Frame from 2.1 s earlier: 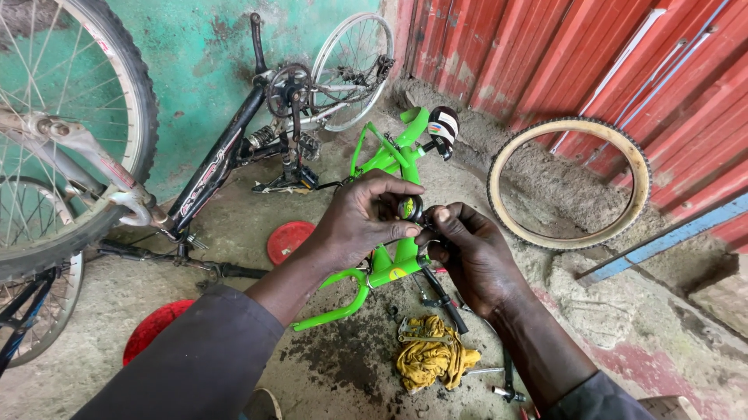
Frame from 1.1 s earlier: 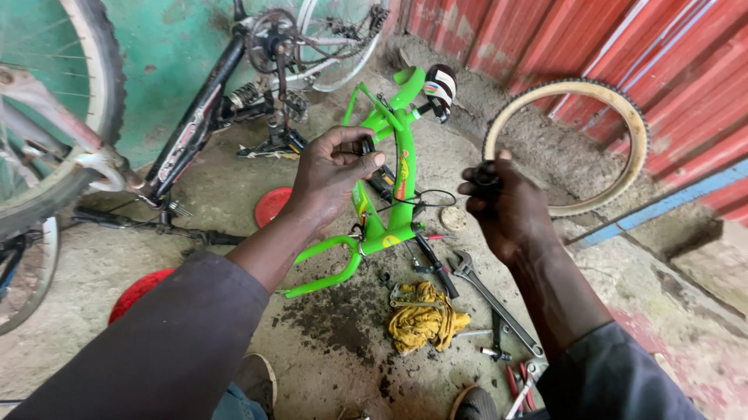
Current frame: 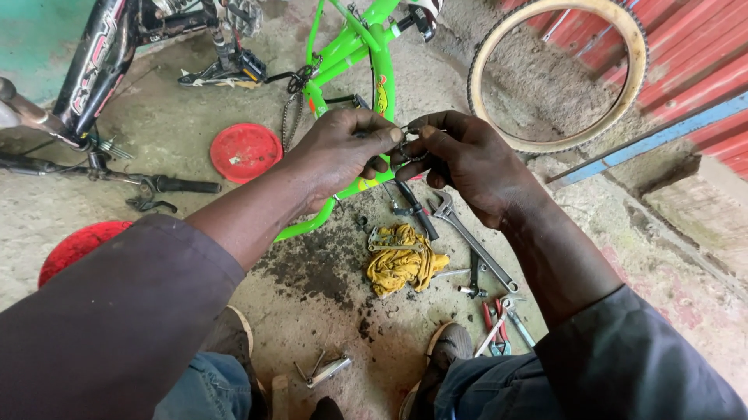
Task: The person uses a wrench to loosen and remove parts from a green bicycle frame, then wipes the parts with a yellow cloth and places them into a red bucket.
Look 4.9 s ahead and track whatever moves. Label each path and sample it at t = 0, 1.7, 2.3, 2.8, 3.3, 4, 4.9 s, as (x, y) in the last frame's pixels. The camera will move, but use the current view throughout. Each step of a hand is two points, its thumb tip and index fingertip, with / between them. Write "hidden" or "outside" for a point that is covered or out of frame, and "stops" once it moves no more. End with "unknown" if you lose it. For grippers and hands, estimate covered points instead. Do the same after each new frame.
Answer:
yellow cloth: (402, 260) (402, 260) (400, 256) (459, 234) (560, 175) (438, 196) (429, 191)
left hand: (401, 132)/(399, 141) (383, 249)/(381, 257) (367, 249)/(372, 252) (396, 197)/(394, 200) (394, 147)/(379, 153) (415, 137)/(410, 139) (409, 107)/(416, 119)
right hand: (418, 129)/(408, 131) (689, 280)/(686, 253) (438, 239)/(432, 246) (537, 171)/(520, 154) (595, 68)/(566, 60) (430, 121)/(415, 136) (421, 116)/(411, 125)

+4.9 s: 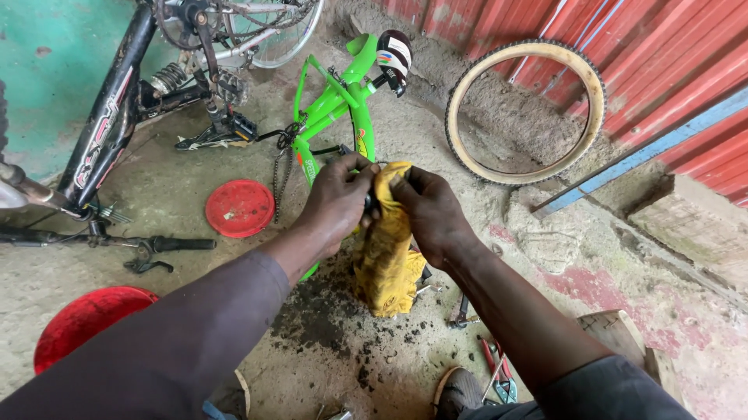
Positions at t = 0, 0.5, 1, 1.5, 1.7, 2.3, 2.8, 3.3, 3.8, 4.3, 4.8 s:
yellow cloth: (389, 247) (393, 234) (385, 241) (420, 188) (403, 224) (365, 234) (376, 238) (368, 237) (368, 233) (378, 229) (379, 235)
thin metal washer ring: hidden hidden hidden hidden hidden (382, 164) (386, 165) (386, 165) (379, 160) (399, 156) (404, 157)
left hand: (373, 168)/(382, 178) (397, 193)/(390, 195) (387, 175)/(385, 171) (346, 159)/(346, 158) (352, 156)/(353, 154) (376, 166)/(375, 162) (377, 168)/(374, 174) (372, 164)/(369, 170) (369, 159)/(366, 165) (403, 181)/(396, 165) (394, 193)/(390, 186)
right hand: (382, 178)/(375, 185) (417, 155)/(408, 166) (392, 168)/(385, 189) (450, 166)/(434, 187) (416, 175)/(401, 196) (372, 186)/(359, 205) (377, 177)/(366, 195) (385, 175)/(375, 190) (387, 174)/(380, 188) stops

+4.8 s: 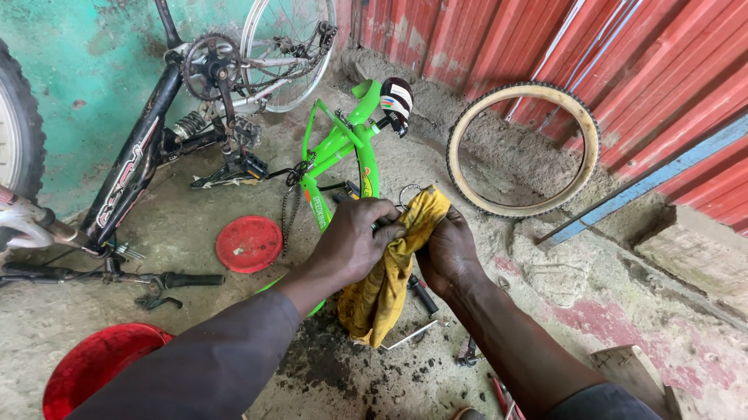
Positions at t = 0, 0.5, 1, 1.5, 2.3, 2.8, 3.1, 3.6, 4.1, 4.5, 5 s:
yellow cloth: (388, 271) (381, 276) (384, 275) (383, 276) (379, 281) (380, 279) (377, 284) (376, 283) (376, 282) (376, 284) (386, 269)
thin metal washer ring: (410, 196) (403, 207) (390, 200) hidden hidden hidden hidden hidden hidden hidden (392, 199)
left hand: (401, 229)/(398, 223) (397, 196)/(393, 220) (379, 199)/(380, 201) (378, 204)/(383, 204) (385, 207)/(390, 204) (387, 208)/(389, 206) (376, 202)/(381, 201) (379, 207)/(381, 207) (381, 209)/(385, 208) (377, 199)/(380, 202) (381, 192)/(386, 199)
right hand: (392, 210)/(388, 221) (399, 206)/(396, 217) (392, 206)/(388, 213) (389, 205)/(383, 211) (401, 205)/(388, 219) (403, 200)/(390, 223) (389, 210)/(386, 222) (396, 212)/(391, 228) (394, 207)/(390, 226) (395, 204)/(389, 217) (409, 201)/(396, 212)

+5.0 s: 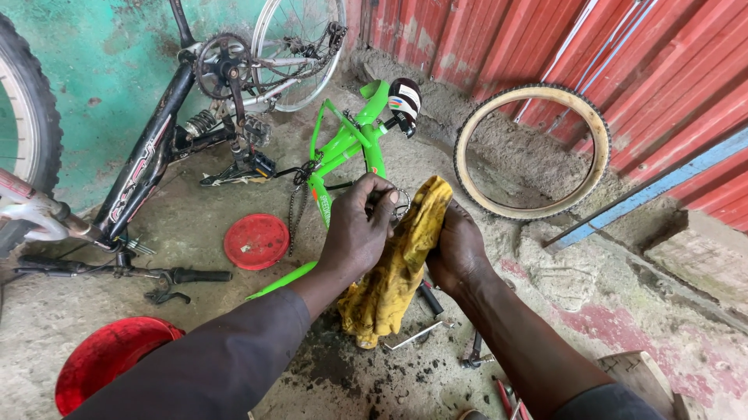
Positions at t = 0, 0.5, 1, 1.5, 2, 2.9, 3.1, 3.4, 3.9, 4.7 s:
yellow cloth: (392, 268) (391, 272) (391, 273) (394, 274) (392, 277) (374, 292) (381, 285) (387, 282) stops
black headset cup ring: hidden (382, 230) (388, 230) (374, 219) (367, 213) (371, 222) (372, 224) (386, 209) (398, 194) (405, 195)
thin metal washer ring: (399, 199) (391, 200) (403, 196) (382, 188) (371, 186) (373, 203) (366, 194) hidden hidden hidden
left hand: (388, 192)/(392, 199) (395, 193)/(406, 194) (401, 190)/(415, 190) (371, 177)/(396, 179) (358, 176)/(382, 177) (358, 188)/(378, 193) (349, 179)/(372, 191) (355, 176)/(356, 211) (391, 196)/(395, 196) (410, 211)/(405, 197)
right hand: (416, 201)/(402, 212) (422, 191)/(415, 202) (407, 199)/(415, 208) (429, 189)/(422, 206) (412, 194)/(406, 211) (388, 238)/(391, 231) (394, 234)/(394, 229) (406, 219)/(408, 220) (423, 203)/(423, 209) (417, 201)/(417, 199)

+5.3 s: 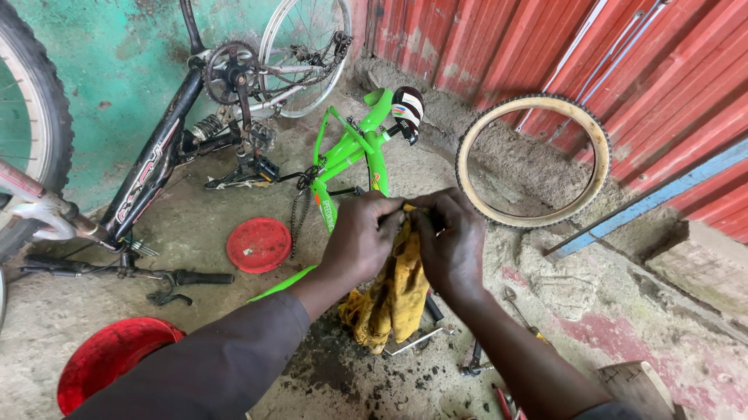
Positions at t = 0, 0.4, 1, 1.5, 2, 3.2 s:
yellow cloth: (392, 289) (396, 279) (382, 299) (353, 327) (323, 333) (323, 333)
red bucket: (113, 356) (113, 356) (113, 356) (113, 356) (109, 368) (363, 317)
black headset cup ring: (401, 198) (396, 198) (370, 213) (247, 322) (112, 366) (324, 313)
left hand: (402, 212)/(407, 203) (385, 201)/(388, 191) (362, 216)/(365, 215) (247, 331)/(244, 331) (113, 374)/(114, 373) (315, 318)/(314, 314)
right hand: (417, 210)/(415, 205) (444, 199)/(446, 193) (404, 248)/(404, 242) (325, 324)/(330, 323) (190, 368)/(204, 366) (405, 341)/(414, 350)

